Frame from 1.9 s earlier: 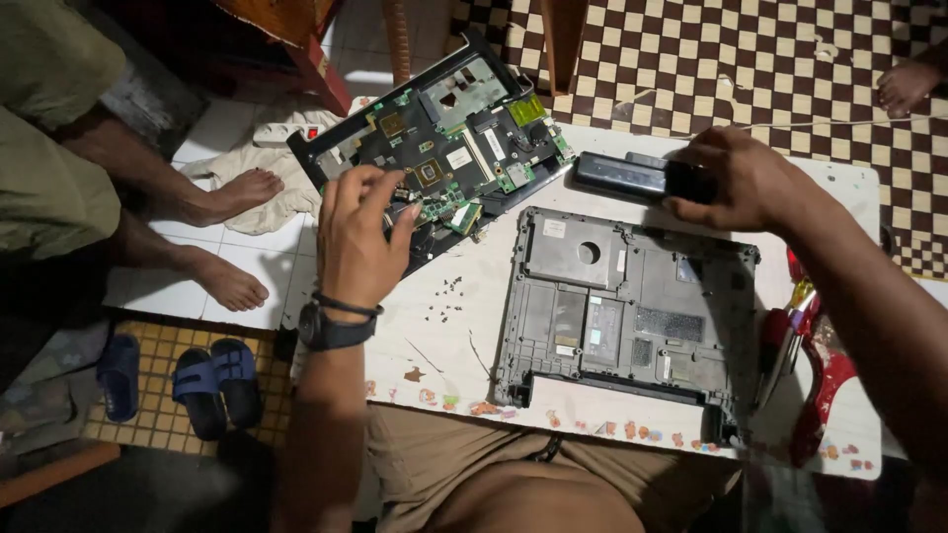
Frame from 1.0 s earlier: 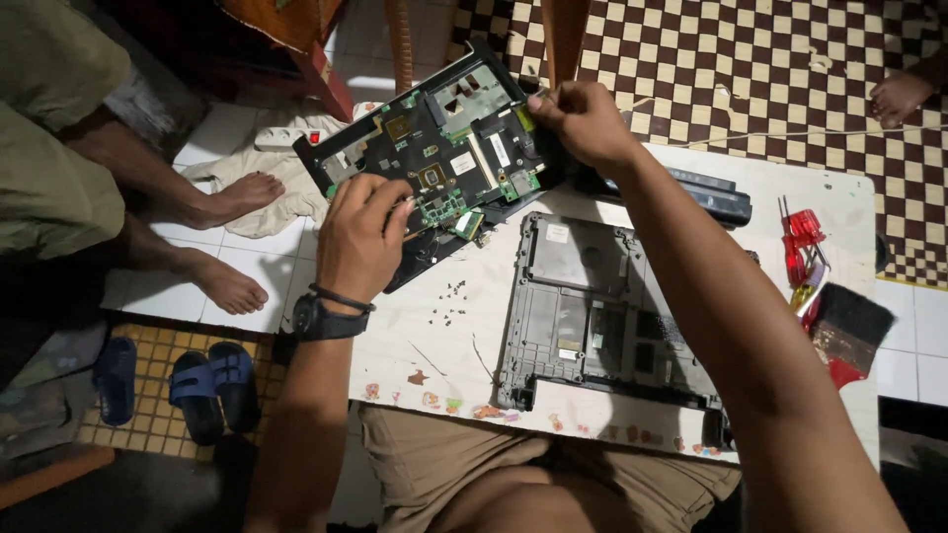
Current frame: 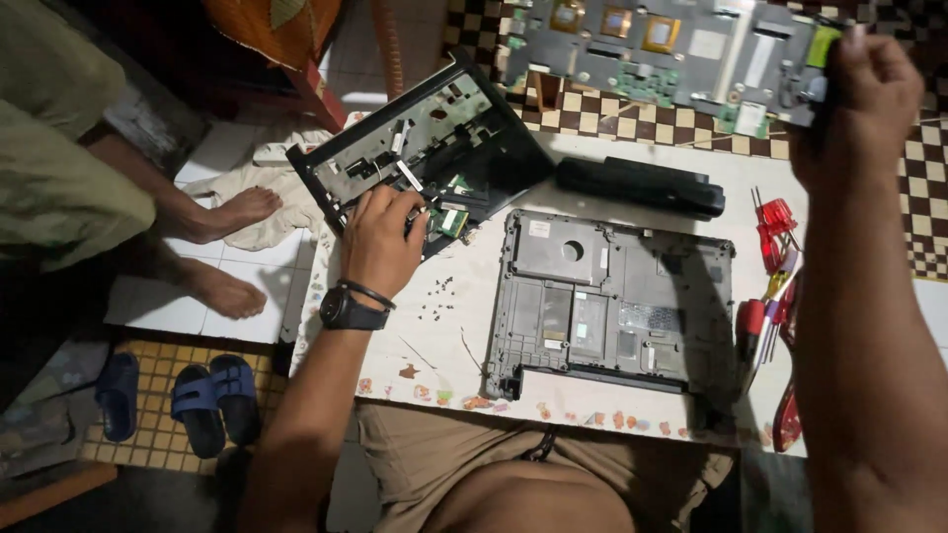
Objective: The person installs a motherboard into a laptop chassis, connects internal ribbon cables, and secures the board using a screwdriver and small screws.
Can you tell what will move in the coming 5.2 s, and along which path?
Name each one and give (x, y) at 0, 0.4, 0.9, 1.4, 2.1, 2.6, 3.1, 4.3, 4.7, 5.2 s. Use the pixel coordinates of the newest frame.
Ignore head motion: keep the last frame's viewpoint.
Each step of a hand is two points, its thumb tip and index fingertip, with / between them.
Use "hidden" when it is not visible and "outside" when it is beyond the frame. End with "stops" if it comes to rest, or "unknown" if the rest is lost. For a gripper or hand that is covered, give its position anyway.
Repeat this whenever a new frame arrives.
laptop motherboard: (667, 44) (689, 119) (629, 278) (611, 306) (610, 300) (612, 304) stops
black heatsink with heat pipe: (415, 181) (415, 181) (415, 181) (415, 181) (415, 181) (415, 181) (415, 181) (415, 181) (459, 190) (409, 141)
left hand: (420, 217)/(419, 207) (457, 209)/(444, 190) (502, 285)/(502, 255) (516, 315)/(498, 294) (521, 308)/(500, 286) (522, 314)/(503, 292) (523, 317)/(503, 291) (419, 242)/(386, 216) (482, 222)/(462, 173) (487, 223)/(482, 185)
right hand: (860, 34)/(846, 48) (883, 120)/(883, 134) (782, 275)/(773, 278) (726, 310)/(741, 323) (721, 303)/(740, 303) (724, 307)/(744, 308) (726, 311)/(750, 300) (752, 336)/(769, 323) stops

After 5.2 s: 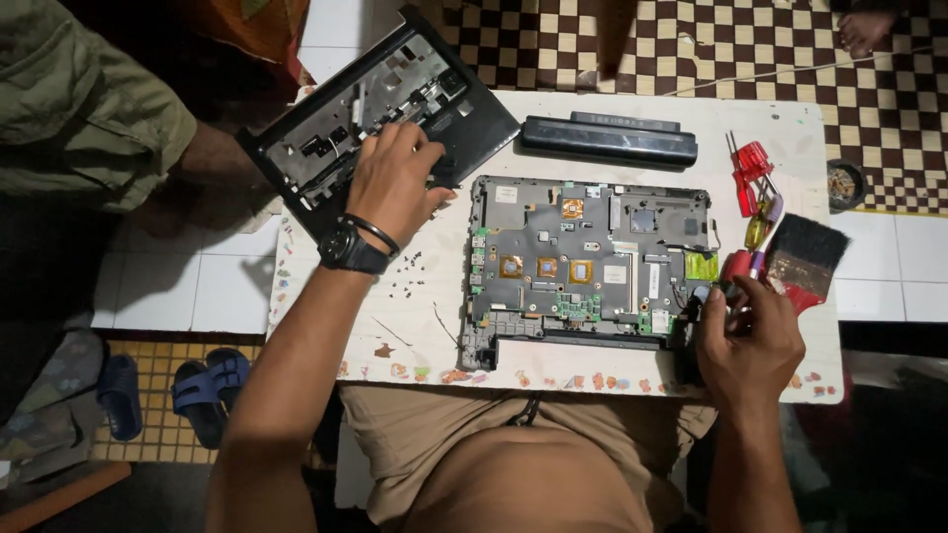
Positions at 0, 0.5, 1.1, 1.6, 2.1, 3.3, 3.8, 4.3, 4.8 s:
black heatsink with heat pipe: (360, 116) (393, 102) (428, 125) (523, 265) (557, 274) (542, 258) (537, 259) stops
left hand: (448, 195)/(439, 156) (456, 192)/(459, 146) (494, 225)/(476, 174) (597, 321)/(607, 282) (475, 220)/(478, 206) (504, 214)/(477, 200) (503, 209)/(477, 197) (499, 216)/(474, 201) (499, 218)/(473, 203)
right hand: (721, 294)/(738, 278) (721, 294)/(739, 279) (730, 295)/(748, 278) (606, 313)/(588, 307) (637, 251)/(621, 262) (584, 252)/(602, 241) (586, 253)/(601, 230) (571, 270)/(582, 246) (579, 281)/(575, 259)

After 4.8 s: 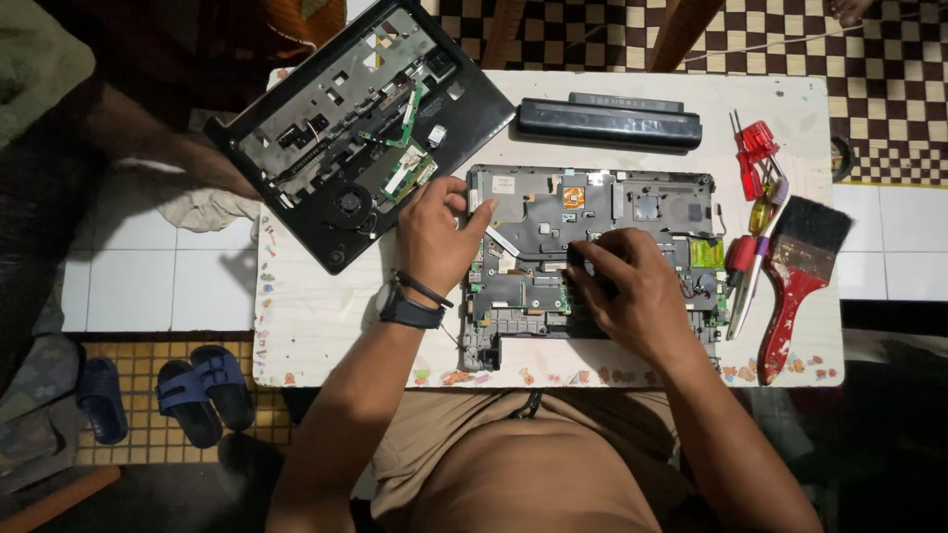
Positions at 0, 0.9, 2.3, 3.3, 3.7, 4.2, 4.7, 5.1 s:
red and black handled screwdriver: (738, 266) (738, 266) (738, 266) (739, 255) (723, 249) (779, 234) (823, 224) (658, 284)
left hand: (492, 208)/(464, 192) (491, 205)/(462, 190) (491, 210)/(465, 193) (496, 203)/(469, 190) (446, 178)/(443, 180) (394, 204)/(397, 193) (470, 283)/(452, 259) (429, 321)/(424, 300)
right hand: (578, 273)/(573, 251) (577, 276)/(581, 247) (582, 277)/(580, 251) (754, 264)/(766, 263) (723, 256)/(749, 266) (782, 238)/(797, 250) (851, 227)/(871, 222) (659, 298)/(682, 278)

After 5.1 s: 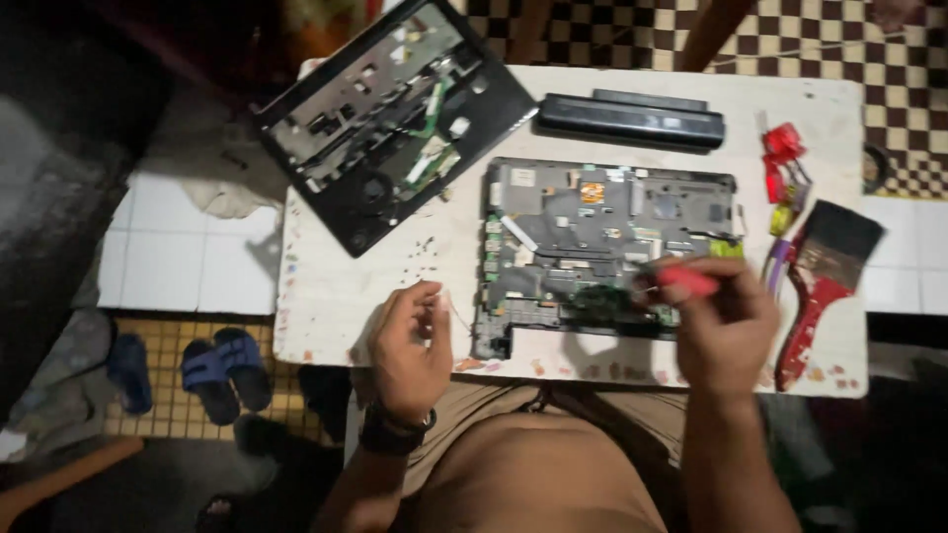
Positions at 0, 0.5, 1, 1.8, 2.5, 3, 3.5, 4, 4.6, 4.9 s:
red and black handled screwdriver: (670, 278) (504, 285) (498, 285) (541, 303) (579, 307) (588, 306) (587, 309) (586, 315) (588, 324) (590, 329)
tiny screw: hidden hidden hidden (438, 304) (460, 310) (482, 315) (484, 316) (484, 319) (489, 331) (492, 334)
left hand: (443, 307)/(439, 286) (384, 298)/(382, 290) (391, 298)/(390, 291) (440, 310)/(431, 288) (452, 304)/(467, 303) (467, 309)/(483, 311) (470, 308)/(489, 324) (473, 310)/(489, 335) (479, 320)/(484, 349) (481, 334)/(483, 353)
right hand: (670, 291)/(694, 271) (507, 303)/(517, 278) (498, 300)/(505, 278) (544, 321)/(553, 295) (580, 318)/(591, 292) (593, 317)/(601, 288) (593, 324)/(601, 294) (593, 330)/(604, 300) (600, 340)/(607, 308) (607, 348)/(611, 305)

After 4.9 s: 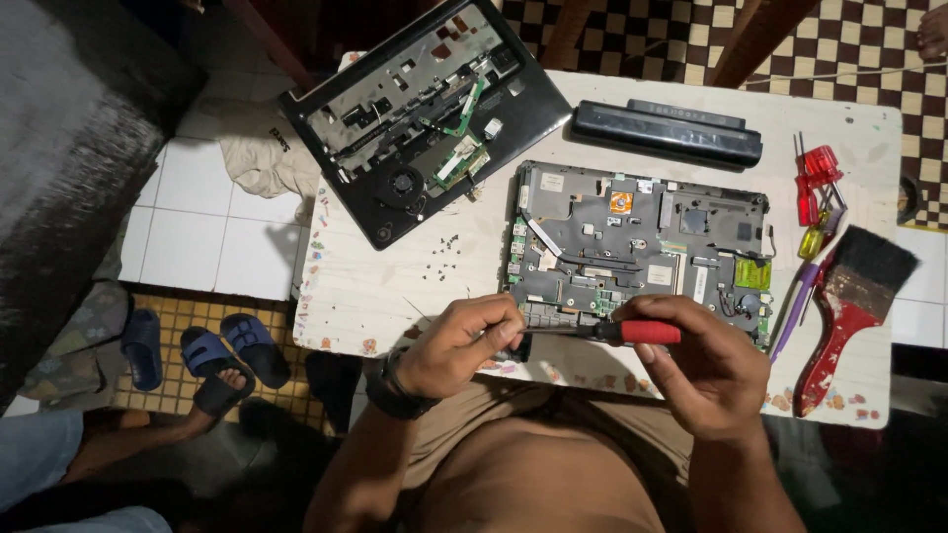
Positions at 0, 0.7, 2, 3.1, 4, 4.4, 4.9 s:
red and black handled screwdriver: (622, 332) (639, 342) (647, 353) (710, 276) (670, 246) (669, 245) (663, 241)
tiny screw: (523, 329) (543, 329) (559, 308) (602, 261) (610, 251) (611, 250) hidden
left hand: (512, 327)/(512, 347) (536, 325)/(531, 344) (541, 305)/(558, 316) (601, 319)/(607, 278) (608, 314)/(599, 292) (604, 317)/(600, 292) (612, 314)/(609, 279)
right hand: (639, 353)/(647, 310) (653, 362)/(663, 321) (651, 374)/(665, 346) (715, 288)/(722, 266) (665, 247)/(676, 230) (663, 248)/(676, 229) (648, 237)/(671, 226)

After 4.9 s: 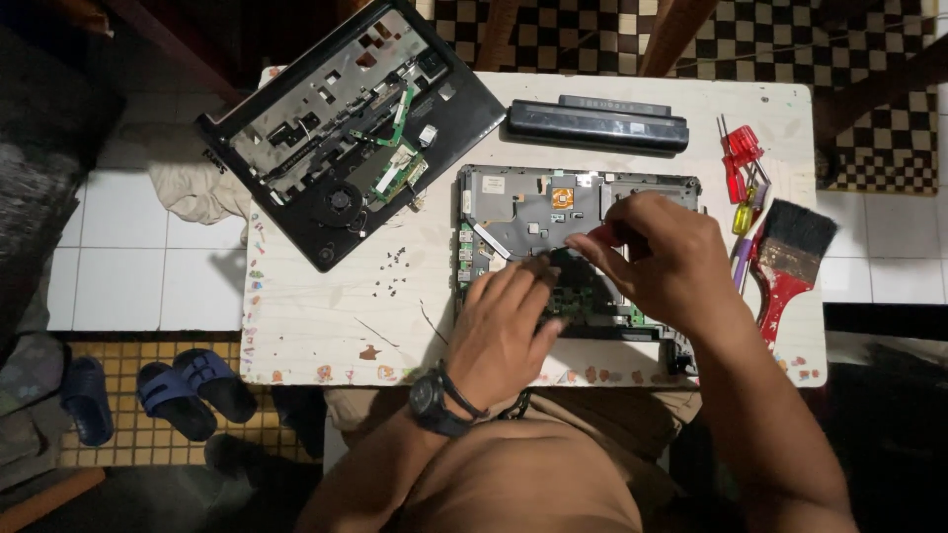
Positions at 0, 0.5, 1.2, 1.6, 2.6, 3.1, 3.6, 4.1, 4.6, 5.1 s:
red and black handled screwdriver: (598, 238) (573, 231) (578, 234) (578, 228) (573, 234) stops
left hand: (560, 314)/(554, 280) (558, 250)/(557, 249) (568, 249)/(566, 249) (567, 246)/(563, 248) (563, 254)/(566, 252) stops
right hand: (584, 236)/(605, 224) (570, 254)/(571, 204) (569, 242)/(597, 221) (579, 231)/(610, 229) (574, 249)/(592, 221) (585, 251)/(584, 243) (586, 245)/(585, 236) (588, 248)/(582, 239) (589, 243)/(593, 228) (583, 245)/(580, 238)

